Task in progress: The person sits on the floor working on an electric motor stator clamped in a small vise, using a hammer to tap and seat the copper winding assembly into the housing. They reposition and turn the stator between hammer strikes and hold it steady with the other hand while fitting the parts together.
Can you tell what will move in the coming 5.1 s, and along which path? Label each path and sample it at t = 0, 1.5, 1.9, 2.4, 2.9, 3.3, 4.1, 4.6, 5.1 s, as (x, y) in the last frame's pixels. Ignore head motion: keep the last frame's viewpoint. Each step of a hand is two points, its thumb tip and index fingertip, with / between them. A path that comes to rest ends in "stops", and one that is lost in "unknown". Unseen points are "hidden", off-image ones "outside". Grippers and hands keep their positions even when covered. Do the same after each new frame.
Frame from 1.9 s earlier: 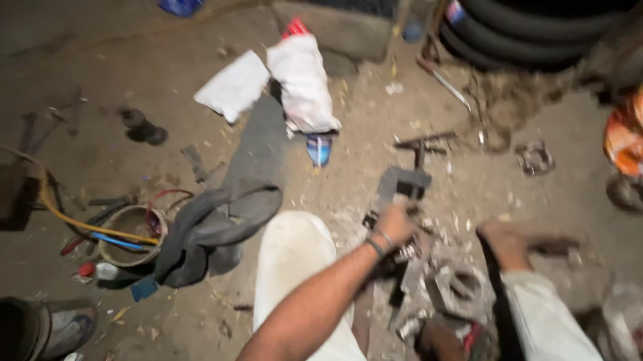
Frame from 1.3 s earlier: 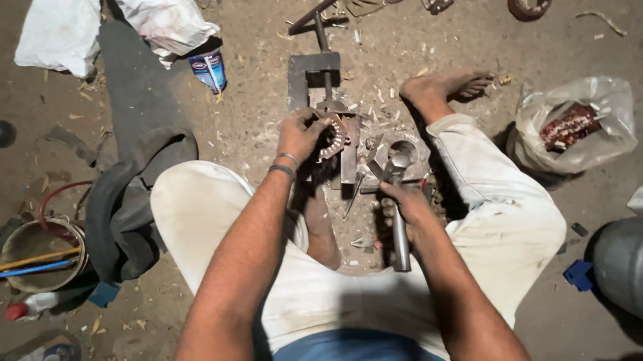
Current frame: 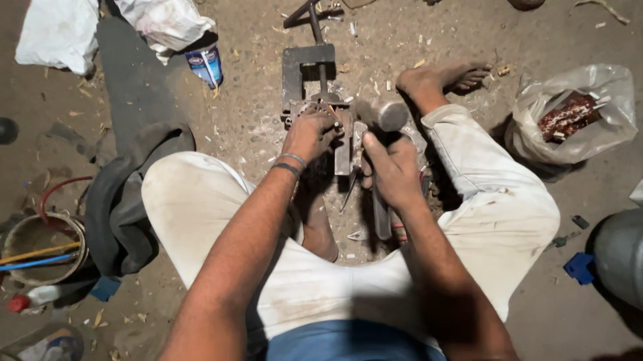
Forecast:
steel-handled hammer: (380, 160) (390, 169) (384, 163) (372, 161) (385, 166) (381, 171) (384, 173) (367, 171) (374, 173)
left hand: (333, 136)/(336, 124) (329, 118)/(322, 112) (336, 130)/(336, 119) (333, 129)/(334, 118) (330, 128)/(328, 116) (326, 99)/(314, 98) (330, 124)/(325, 111) (334, 135)/(333, 121) (333, 131)/(333, 116)
right hand: (367, 139)/(362, 157) (381, 145)/(380, 154) (374, 145)/(369, 158) (360, 143)/(358, 159) (378, 140)/(377, 155) (373, 146)/(372, 159) (374, 146)/(372, 157) (348, 144)/(349, 162) (361, 149)/(360, 165)

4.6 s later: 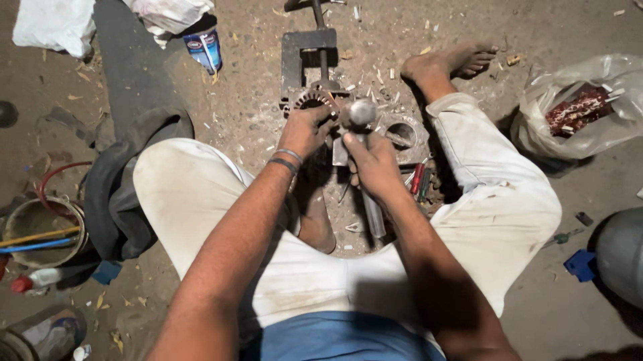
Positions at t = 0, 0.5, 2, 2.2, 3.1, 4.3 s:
steel-handled hammer: (365, 160) (372, 162) (382, 160) (376, 159) (366, 159) (380, 162)
left hand: (333, 123)/(333, 109) (332, 119)/(332, 103) (325, 116)/(321, 104) (329, 124)/(329, 106) (326, 133)/(333, 109) (316, 110)/(310, 99)
right hand: (346, 132)/(347, 150) (360, 138)/(359, 154) (367, 136)/(367, 154) (360, 142)/(361, 155) (354, 137)/(352, 159) (371, 135)/(370, 151)

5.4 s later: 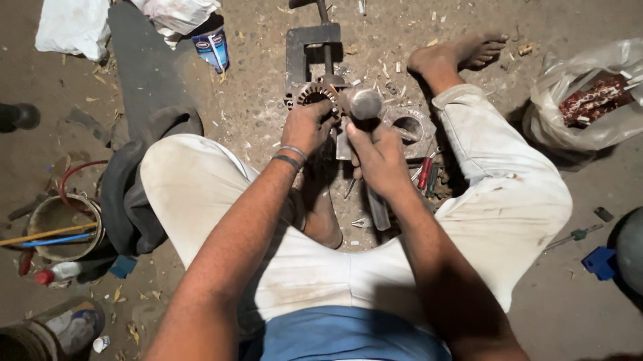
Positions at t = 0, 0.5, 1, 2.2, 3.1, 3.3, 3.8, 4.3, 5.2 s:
steel-handled hammer: (367, 148) (381, 155) (385, 154) (363, 147) (386, 155) (385, 155) (365, 150) (374, 153) (388, 152)
left hand: (334, 119)/(333, 106) (334, 113)/(330, 95) (324, 108)/(313, 91) (329, 124)/(332, 107) (327, 103)/(318, 89) (331, 107)/(324, 90) (335, 124)/(339, 104) (332, 121)/(338, 103) (315, 92)/(311, 90)
right hand: (351, 128)/(349, 147) (369, 129)/(369, 147) (374, 128)/(373, 143) (346, 132)/(347, 151) (377, 127)/(375, 143) (374, 129)/(373, 145) (351, 127)/(351, 148) (362, 127)/(360, 146) (379, 127)/(378, 140)

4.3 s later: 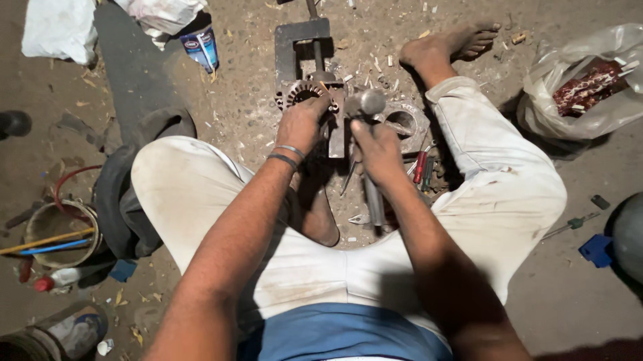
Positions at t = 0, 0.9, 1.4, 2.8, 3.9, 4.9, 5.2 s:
steel-handled hammer: (367, 148) (380, 148) (378, 148) (347, 136) (368, 138) (355, 145) (356, 143)
left hand: (323, 118)/(329, 99) (305, 88)/(301, 86) (310, 91)/(306, 87) (317, 110)/(320, 96) (326, 97)/(317, 91) (307, 88)/(304, 86) (311, 91)/(309, 86)
right hand: (353, 122)/(353, 142) (371, 122)/(370, 135) (367, 122)/(367, 138) (333, 105)/(333, 123) (353, 111)/(354, 127) (342, 119)/(343, 136) (343, 119)/(343, 136)

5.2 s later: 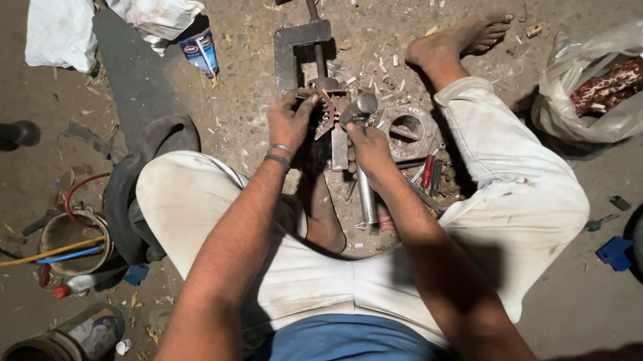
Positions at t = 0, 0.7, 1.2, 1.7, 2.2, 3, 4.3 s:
steel-handled hammer: (363, 150) (356, 143) (367, 149) (377, 142) (375, 139) (359, 146) (379, 139)
thin metal punch: (311, 93) (318, 93) (322, 94) (310, 88) hidden hidden (303, 79)
left hand: (315, 98)/(312, 93) (325, 109)/(325, 97) (326, 98)/(318, 92) (312, 89)/(309, 86) (324, 106)/(323, 94) (325, 98)/(318, 92) (308, 82)/(303, 81)
right hand: (349, 125)/(349, 143) (338, 120)/(340, 132) (353, 126)/(354, 139) (366, 116)/(365, 129) (361, 117)/(361, 132) (341, 117)/(345, 131) (374, 111)/(372, 123)

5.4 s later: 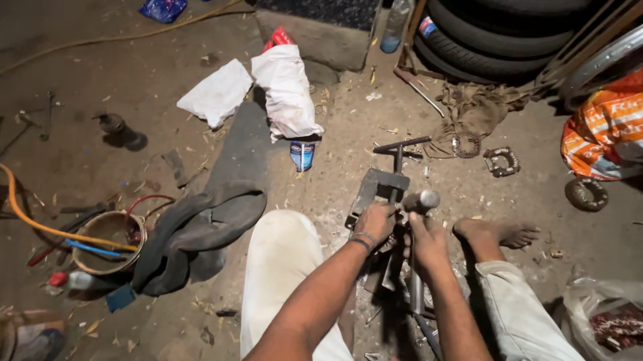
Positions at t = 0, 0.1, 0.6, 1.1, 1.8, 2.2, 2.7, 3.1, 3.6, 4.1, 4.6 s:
steel-handled hammer: (416, 246) (414, 242) (417, 256) (437, 332) (446, 340) (438, 339) (437, 336) (437, 323) (417, 243) (412, 247) hidden
round slotted motor stator: (383, 227) (384, 226) (379, 231) (389, 236) (379, 237) (381, 240) (380, 239) (377, 235) (379, 231) stops
thin metal punch: hidden hidden hidden hidden (356, 189) (381, 211) (383, 212) hidden hidden hidden hidden
left hand: (395, 213)/(397, 210) (396, 215)/(397, 209) (398, 216)/(398, 210) (396, 207)/(392, 203) (361, 185)/(359, 186) (383, 215)/(379, 210) (386, 219)/(382, 213) (399, 217)/(391, 213) (401, 215)/(400, 204) (391, 215)/(396, 207) (398, 216)/(399, 208)
right hand: (412, 216)/(407, 222) (410, 212)/(405, 219) (413, 229)/(410, 236) (436, 303)/(432, 313) (446, 311)/(441, 323) (440, 310)/(431, 320) (435, 308)/(428, 320) (432, 291)/(429, 303) (410, 220)/(408, 225) (406, 222)/(405, 229) (427, 253)/(425, 260)

